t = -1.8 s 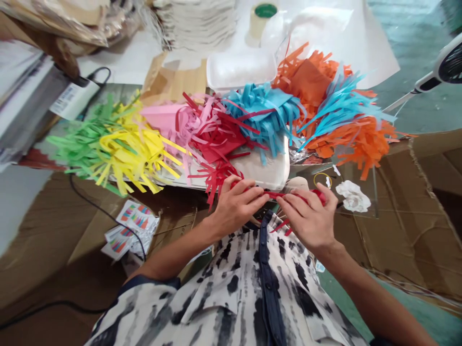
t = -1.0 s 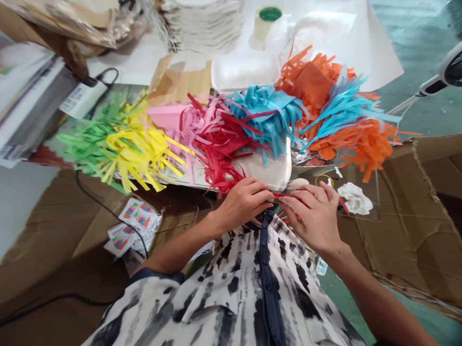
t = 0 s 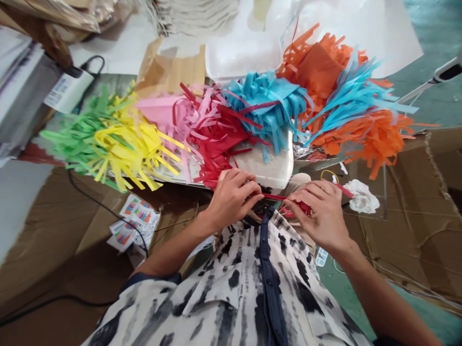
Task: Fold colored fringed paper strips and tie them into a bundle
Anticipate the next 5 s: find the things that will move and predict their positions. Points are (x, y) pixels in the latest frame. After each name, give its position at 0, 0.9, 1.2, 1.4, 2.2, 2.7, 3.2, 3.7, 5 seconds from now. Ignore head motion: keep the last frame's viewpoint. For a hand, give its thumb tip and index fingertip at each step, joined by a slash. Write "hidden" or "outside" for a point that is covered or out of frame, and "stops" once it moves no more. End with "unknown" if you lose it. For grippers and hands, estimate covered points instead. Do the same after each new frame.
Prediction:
red fringed paper strip: (274, 197) (273, 200) (275, 199) (281, 196) (274, 183) (217, 165) (227, 180) (217, 171) (226, 193)
left hand: (261, 195)/(258, 194) (258, 205)/(268, 203) (266, 204)/(274, 201) (277, 203)/(277, 196) (340, 150)/(311, 146) unknown
right hand: (287, 200)/(290, 203) (285, 207)/(275, 206) (291, 202)/(276, 202) (300, 195)/(283, 196) (330, 118)/(315, 117) (267, 186)/(261, 174) (255, 118)/(260, 130) (245, 73)/(243, 70) (278, 114)/(281, 106)

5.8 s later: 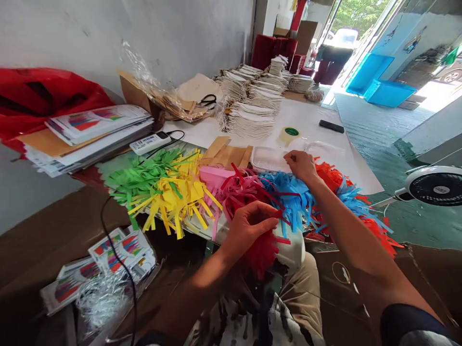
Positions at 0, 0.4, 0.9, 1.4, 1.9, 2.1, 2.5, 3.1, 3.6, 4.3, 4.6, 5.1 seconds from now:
red fringed paper strip: (263, 248) (259, 248) (257, 250) (277, 257) (286, 268) (287, 271) (292, 270) (301, 281) (316, 272) (366, 200) (362, 210) (362, 210)
thin white tie: hidden hidden hidden (310, 236) (323, 245) (324, 246) (324, 246) (335, 253) hidden hidden hidden hidden
left hand: (282, 221)/(276, 215) (277, 218)/(274, 213) (277, 220)/(275, 214) (310, 247)/(302, 239) (326, 266)/(317, 257) (327, 267)/(318, 258) (340, 279)/(320, 253) (351, 277)/(330, 263) (353, 277)/(338, 287) (268, 223)/(269, 223) (252, 219)/(255, 212) (253, 213)/(254, 214)
right hand: (288, 159)/(283, 159) (284, 167)/(280, 166) (288, 165)/(287, 166) (312, 243)/(313, 243) (329, 256)/(331, 258) (330, 260)/(331, 263) (328, 268)/(326, 270) (340, 269)/(338, 258) (361, 271)/(356, 274) (349, 219)/(342, 205) (311, 232)/(307, 231) (268, 222)/(262, 214)

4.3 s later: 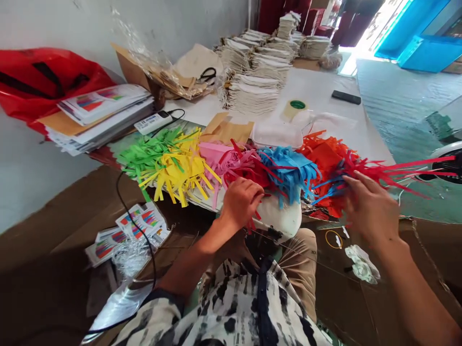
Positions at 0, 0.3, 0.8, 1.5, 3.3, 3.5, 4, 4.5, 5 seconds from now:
red fringed paper strip: (370, 173) (367, 182) stops
red fringed paper strip: hidden hidden (251, 180) (246, 177) (368, 240) (339, 252) (344, 312) (298, 253) (301, 233)
left hand: (263, 194)/(264, 194) (249, 192)/(252, 185) (249, 184)/(251, 187) (242, 184)/(237, 180) (239, 192)/(248, 180) (292, 231)/(293, 229) (352, 321)/(336, 313) (295, 236)/(292, 215) (294, 254)/(305, 237)
right hand: (347, 191)/(341, 177) (303, 201)/(300, 200) (263, 193)/(258, 186) (256, 183)/(253, 182) (413, 248)/(420, 239) (366, 251)/(362, 244) (380, 327)/(327, 244) (326, 242)/(333, 251) (314, 237)/(321, 221)

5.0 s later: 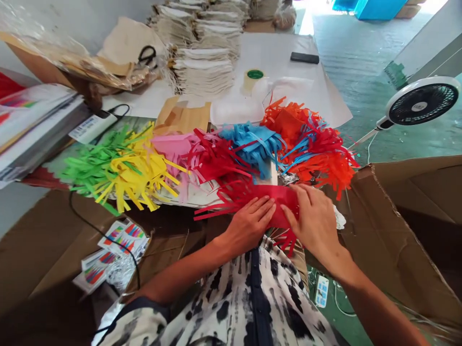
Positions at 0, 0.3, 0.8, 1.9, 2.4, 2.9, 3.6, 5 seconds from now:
red fringed paper strip: (274, 204) (272, 208) (271, 202) (275, 199) (281, 204) (272, 205) (270, 210) (263, 206)
left hand: (271, 225)/(278, 207) (263, 219)/(271, 212) (254, 196)/(250, 201) (275, 220)/(282, 205) (276, 230)/(284, 216) (227, 195)/(222, 197) (258, 218)/(263, 214) (228, 195)/(232, 181)
right hand: (285, 205)/(290, 188) (285, 225)/(276, 211) (286, 205)/(289, 208) (285, 202)/(289, 209) (297, 238)/(286, 218) (286, 230)/(282, 209) (286, 222)/(282, 217) (287, 224)/(280, 214)

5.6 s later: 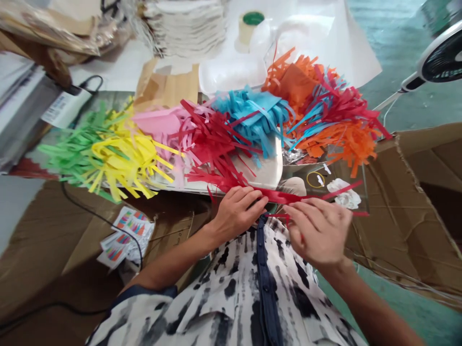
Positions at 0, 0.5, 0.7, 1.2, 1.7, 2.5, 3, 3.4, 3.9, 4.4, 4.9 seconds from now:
red fringed paper strip: (276, 197) (270, 195) (270, 194) (269, 193) (269, 194) (276, 196) (274, 195) (270, 192) (275, 194) (273, 198) (267, 199)
left hand: (263, 208)/(269, 199) (260, 200)/(261, 199) (261, 197)/(259, 194) (254, 191)/(251, 190) (252, 187)/(245, 188) (252, 198)/(262, 195) (268, 194)/(264, 194) (259, 187)/(252, 186) (251, 189)/(262, 192) (257, 206)/(269, 199) (263, 207)/(264, 204)
right hand: (293, 216)/(286, 208) (288, 203)/(281, 201) (279, 203)/(282, 197) (289, 199)/(289, 202) (289, 198)/(294, 202) (303, 212)/(296, 203) (281, 199)/(281, 198) (283, 195)/(288, 198) (298, 200)/(291, 197) (284, 208)/(277, 199) (278, 201)/(272, 197)

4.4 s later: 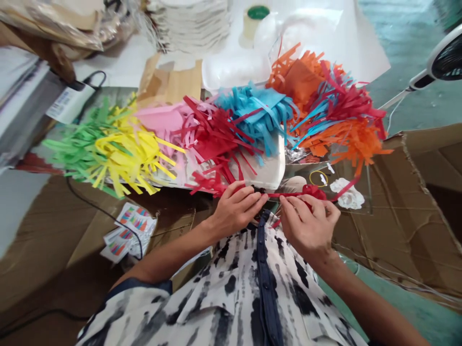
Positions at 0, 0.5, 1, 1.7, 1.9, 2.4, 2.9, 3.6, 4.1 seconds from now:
red fringed paper strip: (274, 196) (269, 197) (271, 208) (243, 178) (237, 187) (227, 180) (216, 183) (204, 193) (223, 196)
left hand: (259, 204)/(271, 198) (264, 205)/(265, 202) (285, 203)/(275, 197) (251, 131)/(237, 137) (262, 152)/(250, 154) (244, 146)/(237, 145) (226, 145)/(226, 148) (208, 155)/(208, 156) (240, 179)/(236, 176)
right hand: (285, 207)/(278, 198) (280, 199)/(274, 195) (288, 186)/(284, 185) (265, 183)/(254, 175) (264, 146)/(259, 136) (246, 69)/(246, 71) unknown

